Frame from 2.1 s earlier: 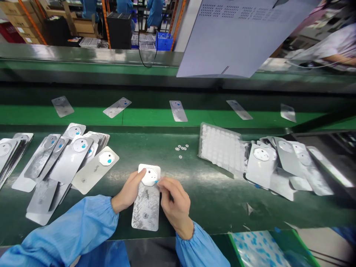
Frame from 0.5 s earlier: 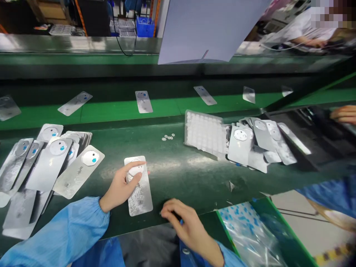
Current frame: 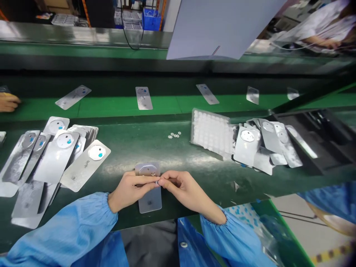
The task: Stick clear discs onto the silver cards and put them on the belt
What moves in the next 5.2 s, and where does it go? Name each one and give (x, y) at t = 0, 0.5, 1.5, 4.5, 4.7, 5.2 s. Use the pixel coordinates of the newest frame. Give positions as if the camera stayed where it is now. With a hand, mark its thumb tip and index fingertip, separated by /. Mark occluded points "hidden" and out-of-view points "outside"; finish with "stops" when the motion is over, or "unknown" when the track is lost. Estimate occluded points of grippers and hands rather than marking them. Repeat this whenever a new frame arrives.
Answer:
silver card: (149, 188) (147, 185) (149, 188) (65, 99) stops
silver card: (144, 98) (144, 98) (144, 98) (71, 83) (131, 103) (147, 187)
left hand: (158, 185)/(161, 179) (158, 183)/(157, 177) (152, 172)/(130, 144) (107, 81)/(101, 76) (134, 108)/(130, 111) (148, 162)/(146, 158)
right hand: (157, 181)/(159, 189) (154, 178)/(156, 185) (149, 166)/(152, 167) (162, 178)/(150, 182) (162, 170)/(149, 165) (147, 188)/(154, 200)

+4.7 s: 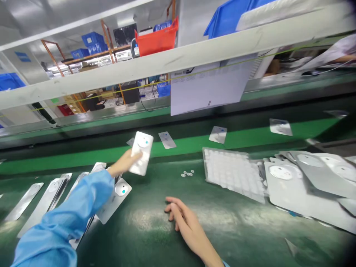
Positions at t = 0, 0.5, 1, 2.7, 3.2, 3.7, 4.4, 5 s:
silver card: (141, 154) (154, 214) (154, 223) (154, 223) (152, 222) (151, 218) (156, 219) (153, 229)
left hand: (146, 155)/(145, 157) (159, 197)/(159, 195) (162, 205)/(163, 215) (154, 197)/(165, 207) (153, 194)/(163, 204) (156, 206)/(158, 196) (158, 213)/(154, 188) (164, 217)/(167, 211)
right hand: (170, 205)/(163, 202) (159, 223)/(168, 242) (168, 213)/(161, 208) outside (187, 177)/(186, 180) outside/(184, 261) outside (158, 212)/(166, 223)

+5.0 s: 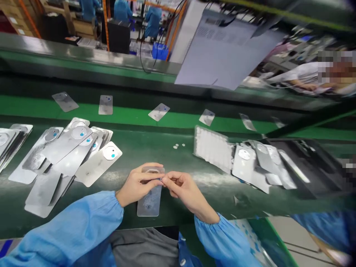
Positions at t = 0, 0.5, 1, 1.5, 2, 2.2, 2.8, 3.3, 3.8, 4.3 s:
silver card: (150, 192) (148, 186) (149, 188) (149, 187) (151, 183) (149, 185) (153, 116) (150, 116) stops
silver card: (106, 105) (106, 105) (106, 105) (106, 105) (106, 105) (106, 105) (62, 90) (127, 98) (153, 153) (150, 155)
small clear disc: (162, 179) (158, 170) (154, 172) (152, 170) hidden hidden hidden hidden hidden hidden
left hand: (161, 182)/(166, 177) (158, 174)/(158, 165) (153, 177)/(158, 162) (153, 176)/(157, 161) (154, 169)/(146, 151) (155, 165)/(148, 154) (86, 102)/(74, 93) (124, 112)/(122, 116) (152, 148)/(149, 150) (155, 156)/(154, 161)
right hand: (161, 178)/(161, 186) (156, 168)/(158, 177) (155, 170)/(155, 177) (152, 170)/(154, 177) (153, 169)/(157, 175) (151, 175)/(155, 179) (157, 109)/(160, 117) (153, 137)/(147, 142) (153, 173)/(157, 185) (158, 160)/(151, 155)

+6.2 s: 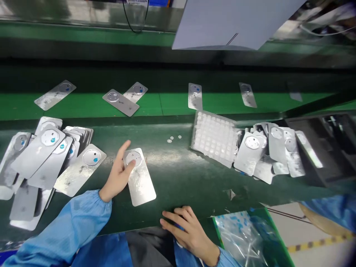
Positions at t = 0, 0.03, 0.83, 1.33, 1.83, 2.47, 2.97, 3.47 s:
silver card: (140, 177) (140, 177) (140, 182) (141, 181) (142, 181) (136, 180) (124, 103) (112, 90)
silver card: (55, 95) (55, 95) (55, 95) (55, 95) (55, 95) (55, 95) (55, 95) outside
small clear disc: hidden hidden (148, 177) (145, 168) (144, 168) hidden hidden hidden
right hand: (168, 228)/(160, 222) (169, 229)/(160, 225) (148, 177)/(148, 183) (146, 169)/(147, 176) (145, 169)/(146, 177) (148, 168)/(146, 176) (120, 105)/(128, 121) (134, 159)/(143, 172)

